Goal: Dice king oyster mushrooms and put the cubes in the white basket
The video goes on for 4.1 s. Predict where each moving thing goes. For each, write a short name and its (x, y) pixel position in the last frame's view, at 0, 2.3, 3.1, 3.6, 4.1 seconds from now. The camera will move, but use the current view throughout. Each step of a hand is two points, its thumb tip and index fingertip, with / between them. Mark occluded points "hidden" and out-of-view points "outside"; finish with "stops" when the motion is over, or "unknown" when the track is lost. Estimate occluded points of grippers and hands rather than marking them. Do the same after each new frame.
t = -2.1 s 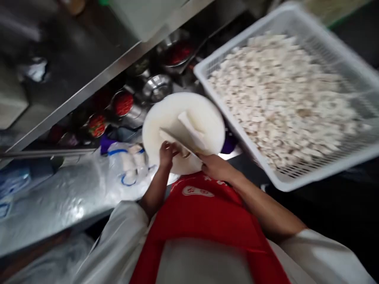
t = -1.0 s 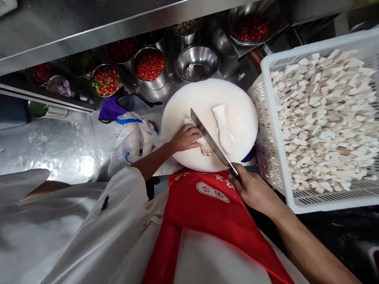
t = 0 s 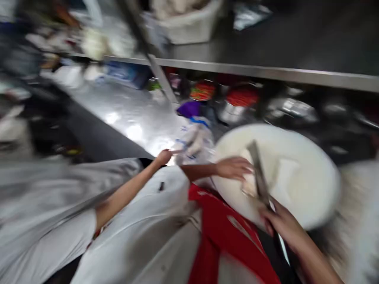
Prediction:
steel cleaver with black handle: (261, 180) (270, 188) hidden hidden (257, 180)
king oyster mushroom slab with brown end: (248, 175) (255, 179) (268, 189) stops
white king oyster mushroom slab: (284, 180) (284, 180) (304, 204) (210, 151) (227, 163)
left hand: (254, 195)/(261, 189) (246, 185)/(251, 182) (291, 166)/(292, 160) (208, 154)/(216, 161) (241, 169)/(240, 173)
right hand: (270, 226)/(269, 232) (263, 222)/(267, 228) unknown

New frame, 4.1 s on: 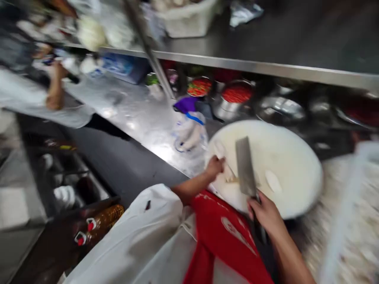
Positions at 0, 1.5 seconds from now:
steel cleaver with black handle: (246, 170) (248, 161)
white king oyster mushroom slab: (220, 156) (237, 163)
left hand: (232, 160)/(231, 164) (236, 168)/(238, 158)
right hand: (247, 201)/(248, 207) (250, 190)/(247, 187)

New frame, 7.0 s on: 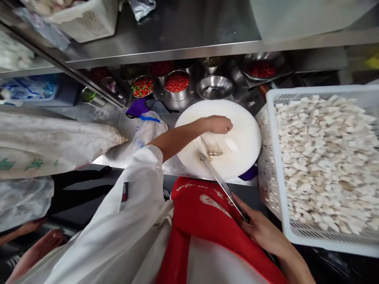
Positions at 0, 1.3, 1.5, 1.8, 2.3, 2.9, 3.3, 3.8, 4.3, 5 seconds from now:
steel cleaver with black handle: (219, 180) (206, 162) (204, 160) (199, 157) (241, 161) (244, 156) (234, 139) (230, 136) (225, 136) (220, 133)
king oyster mushroom slab with brown end: (210, 144) (210, 144) (210, 144) (210, 144) (207, 139) (213, 129) (211, 130) (207, 129) (204, 130) (202, 130)
white king oyster mushroom slab: (201, 148) (201, 148) (201, 148) (201, 148) (195, 141) (206, 134) (207, 138) (204, 137) (198, 136) (200, 138)
left hand: (226, 137)/(231, 137) (195, 160)/(197, 160) (195, 160)/(197, 160) (193, 160)/(196, 160) (197, 154)/(204, 154) (217, 143)/(214, 124) (214, 139)/(214, 123) (215, 142)/(211, 123) (214, 145)/(211, 125) (209, 137)/(214, 136)
right hand: (239, 217)/(227, 192) (226, 188)/(222, 184) (220, 184)/(219, 183) (214, 182)/(212, 175) (237, 193)/(238, 190) (241, 182)/(240, 176) (237, 165)/(237, 157) (235, 164)/(235, 156) (231, 162)/(231, 159) (227, 160)/(226, 159)

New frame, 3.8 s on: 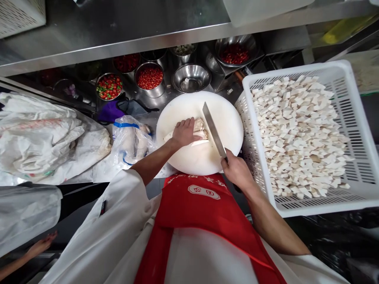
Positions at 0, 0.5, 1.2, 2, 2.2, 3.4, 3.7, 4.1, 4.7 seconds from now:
steel cleaver with black handle: (214, 131) (209, 131) (204, 129) (200, 122) (202, 122) (193, 119) (189, 121) (192, 128) (182, 128)
king oyster mushroom slab with brown end: (191, 127) (187, 128) (185, 129) (182, 131) (180, 132) (176, 133) (177, 135) (176, 135) (170, 137)
white king oyster mushroom slab: (188, 137) (182, 136) (184, 138) (179, 141) (176, 141) (171, 142) (174, 141) (172, 142) (165, 144)
left hand: (201, 138)/(194, 119) (200, 142)/(194, 121) (194, 134)/(199, 132) (191, 133)/(196, 134) (188, 134)/(192, 133) (183, 137)/(185, 136) (185, 145)/(186, 138) (181, 147)/(181, 141) (177, 141)/(178, 139)
right hand: (223, 159)/(222, 149) (219, 158)/(218, 154) (215, 156)/(214, 154) (207, 148)/(207, 147) (211, 151)/(211, 151) (203, 149)/(204, 151) (198, 146)/(198, 147) (199, 153)/(200, 154) (193, 152)/(194, 153)

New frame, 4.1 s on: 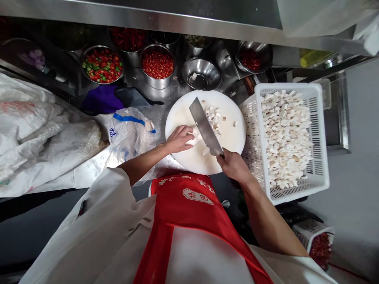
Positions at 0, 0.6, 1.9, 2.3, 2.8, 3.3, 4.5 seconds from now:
steel cleaver with black handle: (205, 128) (194, 127) (192, 122) (187, 128) (185, 131) (183, 142) (242, 133)
king oyster mushroom slab with brown end: (189, 134) (183, 136) (179, 138) (177, 140) (175, 143) (172, 144) hidden
white king oyster mushroom slab: (190, 142) (185, 145) (182, 146) (180, 147) (178, 148) (174, 148) hidden
left hand: (190, 146)/(191, 140) (188, 140)/(188, 138) (182, 141)/(182, 140) (179, 142)/(180, 142) (178, 147)/(179, 147) (177, 150)/(178, 152) unknown
right hand: (213, 153)/(212, 154) (206, 152)/(205, 152) (201, 153)/(201, 153) (198, 156)/(198, 155) (196, 160)/(195, 160) (197, 166)/(196, 168) (237, 163)/(236, 148)

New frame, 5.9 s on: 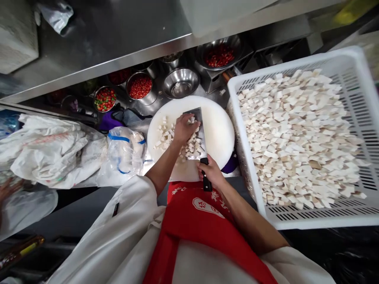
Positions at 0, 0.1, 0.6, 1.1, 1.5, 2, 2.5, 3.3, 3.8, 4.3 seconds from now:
steel cleaver with black handle: (196, 136) (203, 130) (294, 107) (330, 152) (245, 170) (216, 164) (193, 159) (247, 156) (353, 162) (252, 168)
large scoop of mushroom cubes: (191, 140) (196, 133) (270, 110) hidden hidden hidden hidden hidden hidden hidden
small scoop of mushroom cubes: (165, 134) (165, 134) (165, 134) (165, 134) (177, 144) (180, 143) (181, 142) (254, 127) hidden hidden
left hand: (198, 122)/(194, 115) (209, 115)/(203, 107) (304, 100)/(296, 84) (263, 114)/(271, 109) (176, 125)/(171, 122) (184, 164)/(175, 143) (191, 155)/(186, 137) (266, 137)/(262, 122) (349, 110)/(340, 107) (222, 88)/(220, 87)
right hand: (196, 163)/(201, 161) (205, 162)/(210, 160) (278, 143)/(285, 134) (305, 198)/(317, 200) (253, 210)/(255, 210) unknown

